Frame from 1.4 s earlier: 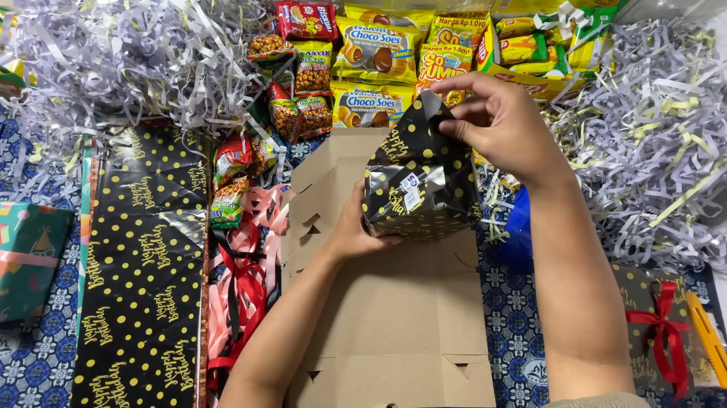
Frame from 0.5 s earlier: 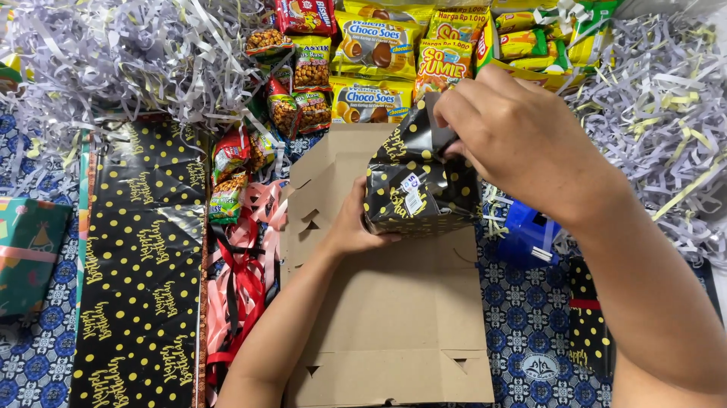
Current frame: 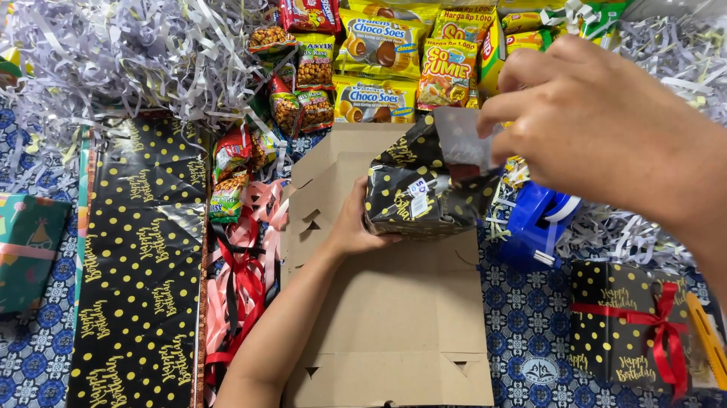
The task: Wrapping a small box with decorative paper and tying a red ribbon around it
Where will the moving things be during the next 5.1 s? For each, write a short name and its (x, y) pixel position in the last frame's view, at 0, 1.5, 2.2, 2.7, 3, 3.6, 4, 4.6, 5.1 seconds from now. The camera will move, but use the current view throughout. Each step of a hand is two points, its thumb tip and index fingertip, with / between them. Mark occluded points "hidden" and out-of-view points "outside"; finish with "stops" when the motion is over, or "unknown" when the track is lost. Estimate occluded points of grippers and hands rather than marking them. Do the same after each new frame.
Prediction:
small box in black and gold polka-dot wrapping paper: (429, 184) (407, 171) (422, 166) (431, 157) (436, 158) stops
left hand: (400, 237)/(381, 178) (405, 227)/(370, 171) (419, 229)/(372, 183) (419, 236)/(375, 167) (413, 222)/(389, 176) (410, 224)/(384, 168) stops
right hand: (526, 152)/(507, 163) (387, 213)/(413, 128) (358, 197)/(390, 96) (351, 213)/(364, 72) (355, 188)/(369, 60) (447, 214)/(453, 206) (437, 234)/(397, 149) (520, 198)/(466, 190) (501, 200)/(505, 194)

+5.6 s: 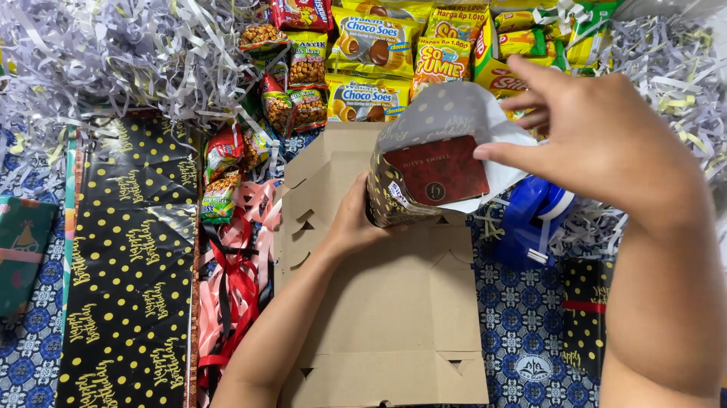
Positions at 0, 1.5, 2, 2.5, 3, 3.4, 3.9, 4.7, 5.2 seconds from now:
small box in black and gold polka-dot wrapping paper: (438, 162) (412, 201) (443, 174) (450, 176) (450, 183) (447, 180) (447, 179) (445, 178) (450, 182)
left hand: (404, 228)/(382, 168) (401, 231)/(386, 175) (401, 248)/(362, 155) (390, 253)/(385, 169) (397, 246)/(421, 175) (406, 219)/(402, 170) (410, 194)/(420, 195) (412, 205)/(410, 202) (420, 181)/(420, 168)
right hand: (484, 161)/(507, 56) (371, 173)/(382, 194) (573, 189)/(626, 81) (487, 234)/(505, 167) (492, 209)/(508, 172) (499, 226)/(507, 164) (495, 227)/(488, 177) stops

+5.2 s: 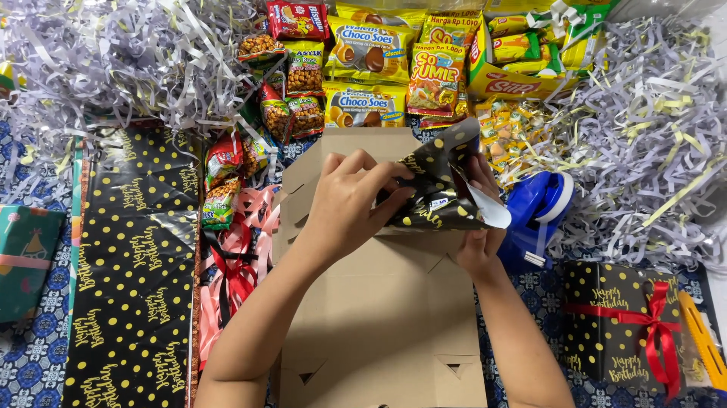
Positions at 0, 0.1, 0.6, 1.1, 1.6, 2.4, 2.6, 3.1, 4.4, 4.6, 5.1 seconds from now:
small box in black and gold polka-dot wrapping paper: (437, 187) (439, 186) (441, 183) (431, 187) (430, 194) (429, 189) (436, 182) (427, 177) (437, 184) (426, 184) (428, 155)
left hand: (407, 187)/(406, 174) (417, 181)/(408, 170) (422, 177)/(432, 158) (404, 162)/(389, 147) (474, 133)/(477, 125) (465, 147)/(445, 95) (420, 195)/(428, 182) (430, 218)/(426, 177) (452, 138)/(437, 101) (390, 217)/(356, 199) (423, 261)/(404, 152)
right hand: (484, 231)/(472, 182) (483, 232)/(469, 183) (483, 236)/(462, 184) (472, 241)/(447, 186) (466, 234)/(447, 185) (464, 223)/(446, 179) (462, 225)/(442, 182) (457, 215)/(455, 179) (458, 209)/(458, 209) (453, 207)/(451, 211) (436, 211)/(428, 171)

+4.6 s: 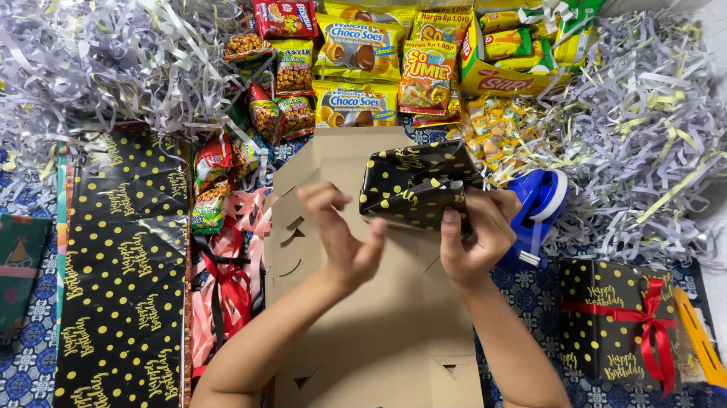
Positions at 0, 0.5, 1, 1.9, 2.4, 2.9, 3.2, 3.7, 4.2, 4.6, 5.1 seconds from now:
small box in black and gold polka-dot wrapping paper: (419, 185) (419, 155) (387, 168) (394, 177) (399, 179) (401, 181) (401, 188) (400, 192) (401, 192) (397, 189) (399, 186)
left hand: (382, 220)/(348, 202) (417, 263)/(396, 153) (356, 194)/(356, 142) (385, 152)/(374, 147) (393, 154)/(384, 156) (391, 156)/(387, 151) (394, 169)/(393, 147) (382, 174)/(393, 172) (363, 194)/(391, 187) (387, 210)/(380, 197) (376, 187)/(372, 206)
right hand: (447, 208)/(445, 211) (428, 214)/(420, 172) (371, 277)/(341, 262) (390, 133)/(399, 111) (399, 140)/(401, 126) (404, 164)/(402, 135) (408, 160)/(403, 143) (408, 168)/(411, 162) (446, 175)/(415, 186) (408, 207)/(411, 192) (402, 185)/(416, 159)

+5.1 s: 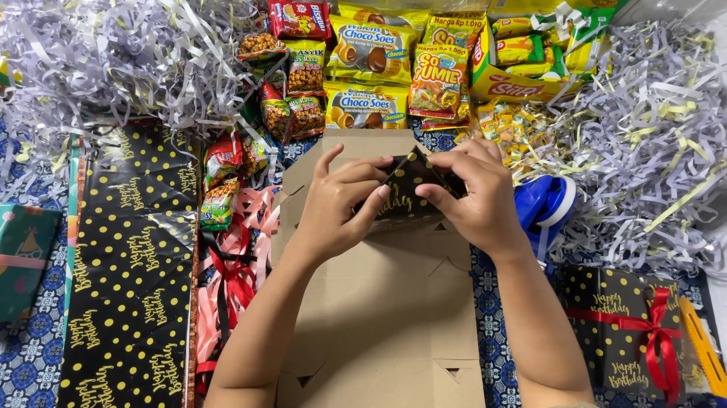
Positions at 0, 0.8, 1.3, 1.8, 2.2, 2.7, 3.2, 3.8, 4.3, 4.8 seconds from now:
small box in black and gold polka-dot wrapping paper: (411, 189) (408, 187) (408, 187) (410, 187) (410, 180) (394, 191) (405, 183) (401, 177) (401, 174) (400, 171)
left hand: (388, 189)/(383, 208) (390, 176)/(386, 175) (400, 176)/(383, 170) (399, 173)/(389, 169) (408, 188)/(382, 148) (375, 234)/(387, 178) (361, 185)/(397, 172) (405, 211)/(402, 178) (397, 203)/(407, 197) (394, 209)/(411, 208)
right hand: (415, 188)/(428, 163) (410, 153)/(424, 158) (408, 154)/(411, 151) (408, 158)/(397, 135) (430, 167)/(426, 145) (440, 212)/(421, 186) (413, 206)/(418, 181) (411, 200)/(408, 183) (420, 195)/(411, 198) (425, 193)/(408, 199)

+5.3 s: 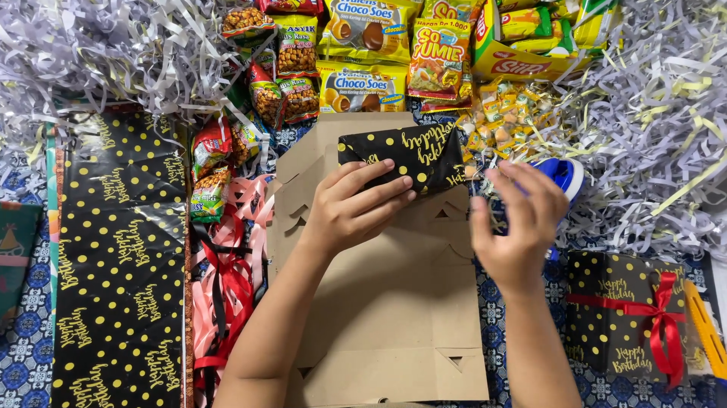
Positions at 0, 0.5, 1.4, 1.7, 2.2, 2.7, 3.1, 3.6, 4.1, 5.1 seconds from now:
piece of clear tape: hidden hidden hidden hidden hidden hidden (533, 260) (461, 256) (421, 212) (414, 200)
left hand: (401, 195)/(411, 198) (408, 194)/(410, 196) (410, 197)/(410, 190) (411, 193)/(411, 193) (389, 202)/(408, 189) (377, 204)/(406, 186) (375, 204)/(407, 186) (383, 199)/(409, 187) (383, 198)/(414, 188) (408, 189)/(411, 186)
right hand: (482, 197)/(490, 171) (544, 241)/(543, 241) (553, 249)/(555, 244) (557, 249)/(554, 246) (544, 262)/(539, 259) (544, 266)/(540, 264) (536, 263)/(534, 263) (466, 271)/(458, 269) (421, 218)/(451, 198) (410, 203)/(453, 202)

